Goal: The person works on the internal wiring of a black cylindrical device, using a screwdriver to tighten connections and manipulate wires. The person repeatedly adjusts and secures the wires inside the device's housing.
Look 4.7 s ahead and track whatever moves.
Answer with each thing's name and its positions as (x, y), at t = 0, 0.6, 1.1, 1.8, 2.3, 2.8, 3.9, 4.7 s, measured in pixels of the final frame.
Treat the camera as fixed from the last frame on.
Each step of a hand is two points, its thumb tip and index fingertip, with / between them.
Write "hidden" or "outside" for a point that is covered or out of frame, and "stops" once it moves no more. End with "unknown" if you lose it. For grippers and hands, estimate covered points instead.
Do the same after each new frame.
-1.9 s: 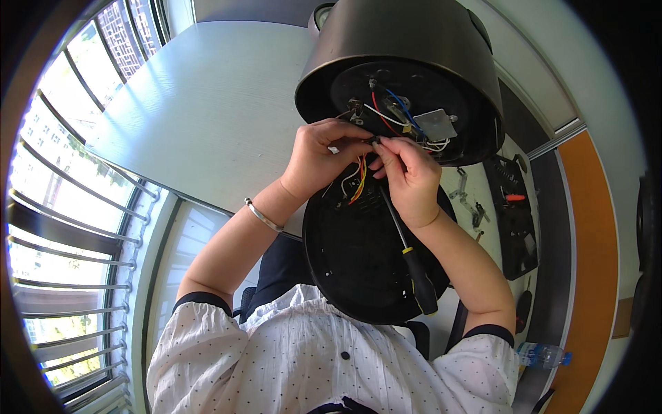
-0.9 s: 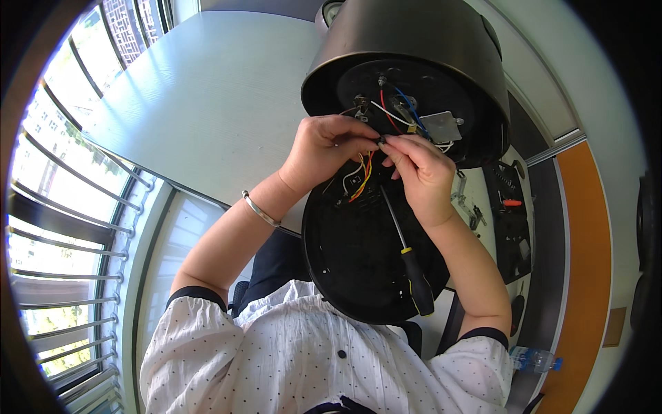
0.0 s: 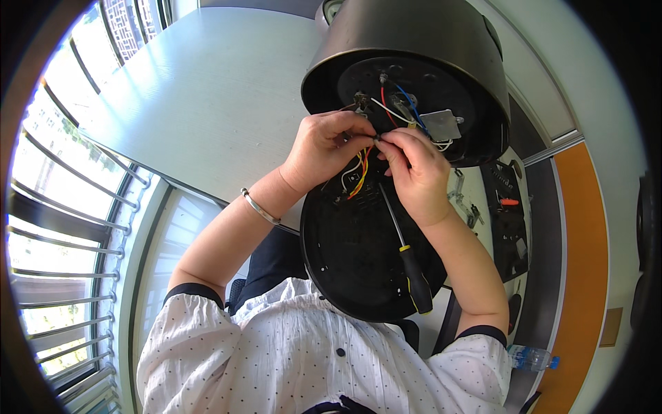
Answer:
left hand: (369, 141)/(369, 131) (371, 142)/(372, 131) (355, 129)/(356, 124) (352, 120)/(355, 116) (350, 119)/(354, 118) (347, 119)/(352, 117) (348, 118)/(352, 115) (350, 118)/(345, 111)
right hand: (382, 144)/(387, 138) (385, 142)/(388, 138) (371, 143)/(373, 132) (379, 154)/(377, 140) (363, 138)/(357, 126) (366, 137)/(358, 123) (367, 134)/(358, 134) (367, 133)/(359, 129)

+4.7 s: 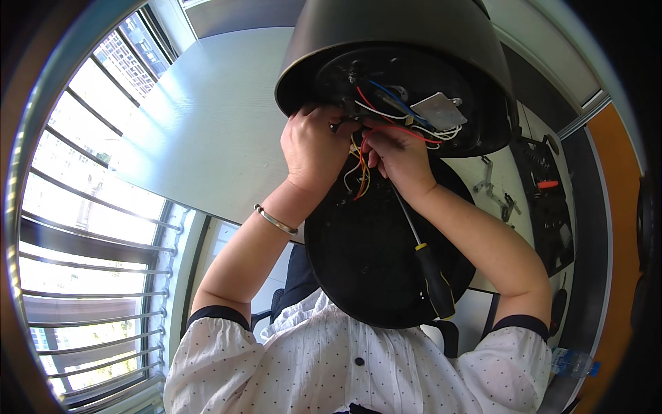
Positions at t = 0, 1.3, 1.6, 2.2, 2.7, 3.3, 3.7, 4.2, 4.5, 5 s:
left hand: (348, 124)/(342, 117) (356, 126)/(356, 118) (359, 122)/(355, 119) (357, 123)/(358, 115) (337, 124)/(342, 115) (356, 128)/(357, 117) stops
right hand: (369, 135)/(360, 133) (374, 132)/(364, 133) (367, 122)/(361, 128) stops

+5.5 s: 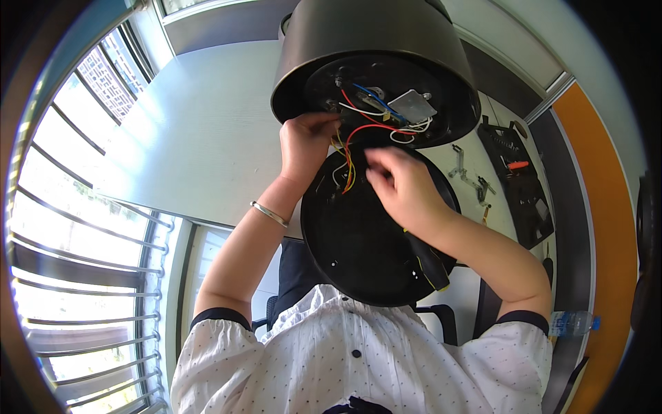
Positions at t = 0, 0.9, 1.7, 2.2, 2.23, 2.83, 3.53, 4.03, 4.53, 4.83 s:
black and yellow screwdriver: (413, 239) (427, 216) (394, 197) (393, 197) (393, 197) (392, 197) (392, 198) (388, 198) (378, 193) (380, 191)
right hand: (368, 175)/(372, 165) (427, 226)/(426, 201) (393, 204)/(391, 178) (392, 204)/(389, 179) (392, 204)/(389, 179) (392, 204)/(390, 177) (392, 204)/(389, 175) (387, 200)/(384, 172) (387, 187)/(370, 178) (382, 187)/(374, 170)

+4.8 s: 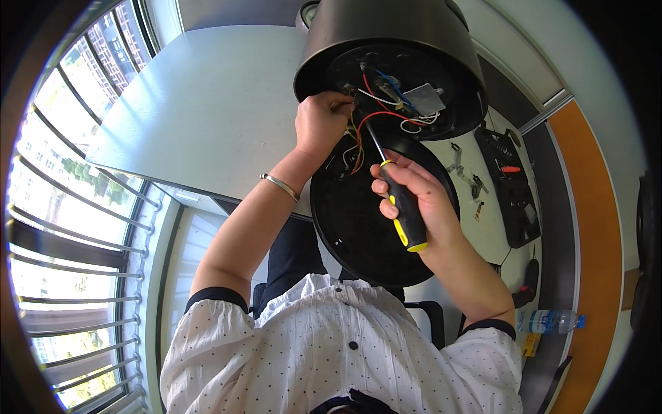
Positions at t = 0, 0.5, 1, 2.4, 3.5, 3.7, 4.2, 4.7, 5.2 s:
black and yellow screwdriver: (390, 172) (393, 172) (397, 176) (394, 181) (395, 177) (407, 164) (396, 177) (401, 174) (403, 176)
right hand: (393, 167)/(383, 153) (393, 166)/(382, 153) (403, 167)/(384, 159) (392, 165)/(381, 163) (394, 160)/(380, 159) (414, 151)/(390, 150) (390, 154)/(382, 160) (401, 155)/(381, 151) (401, 155)/(382, 153)

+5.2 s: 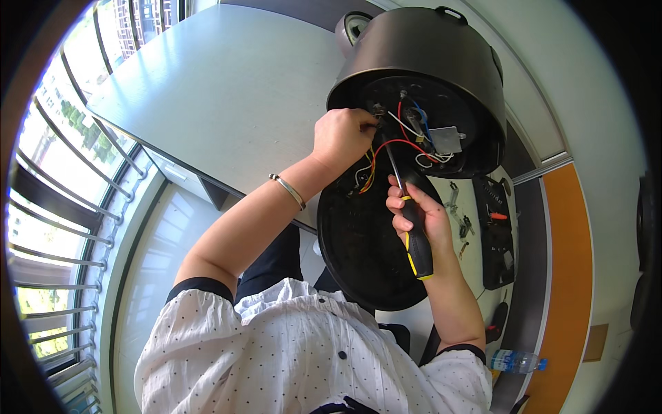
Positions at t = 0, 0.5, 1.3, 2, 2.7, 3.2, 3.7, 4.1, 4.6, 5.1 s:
black and yellow screwdriver: (408, 205) (404, 205) (407, 241) (413, 246) (415, 207) (414, 205) (406, 205) (406, 206) (402, 206) (397, 204)
bundle of red, yellow and white wires: (372, 160) (370, 159) (357, 161) (359, 163) (362, 163) (366, 165) stops
left hand: (371, 131)/(372, 122) (369, 127)/(370, 121) (361, 124)/(359, 117) (358, 124)/(359, 118) (363, 127)/(363, 121) (369, 127)/(367, 122) stops
right hand: (410, 185)/(392, 179) (403, 185)/(392, 179) (403, 238)/(401, 232) (419, 272)/(425, 238) (416, 227)/(423, 200) (415, 224)/(420, 199) (418, 212)/(405, 201) (418, 214)/(404, 203) (397, 223)/(403, 205) (410, 212)/(392, 208)

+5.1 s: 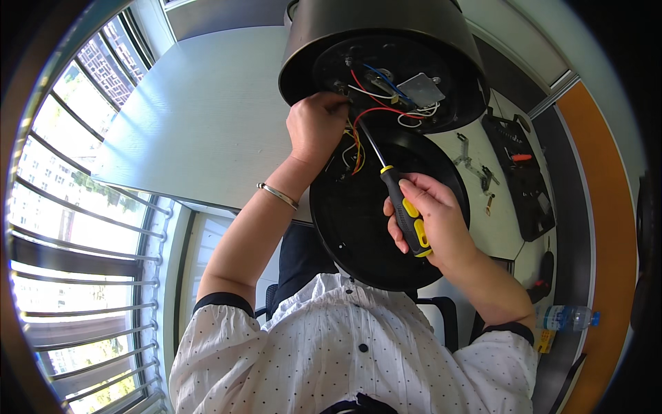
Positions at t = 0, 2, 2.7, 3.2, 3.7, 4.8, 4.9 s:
black and yellow screwdriver: (390, 176) (393, 179) (395, 175) (393, 176) (396, 174) (404, 172) (412, 175)
right hand: (405, 181)/(387, 182) (396, 192)/(397, 172) (409, 180)/(396, 177) (401, 182)/(388, 175) (399, 181)/(394, 172) (416, 170)/(400, 157) (414, 182)/(405, 161)

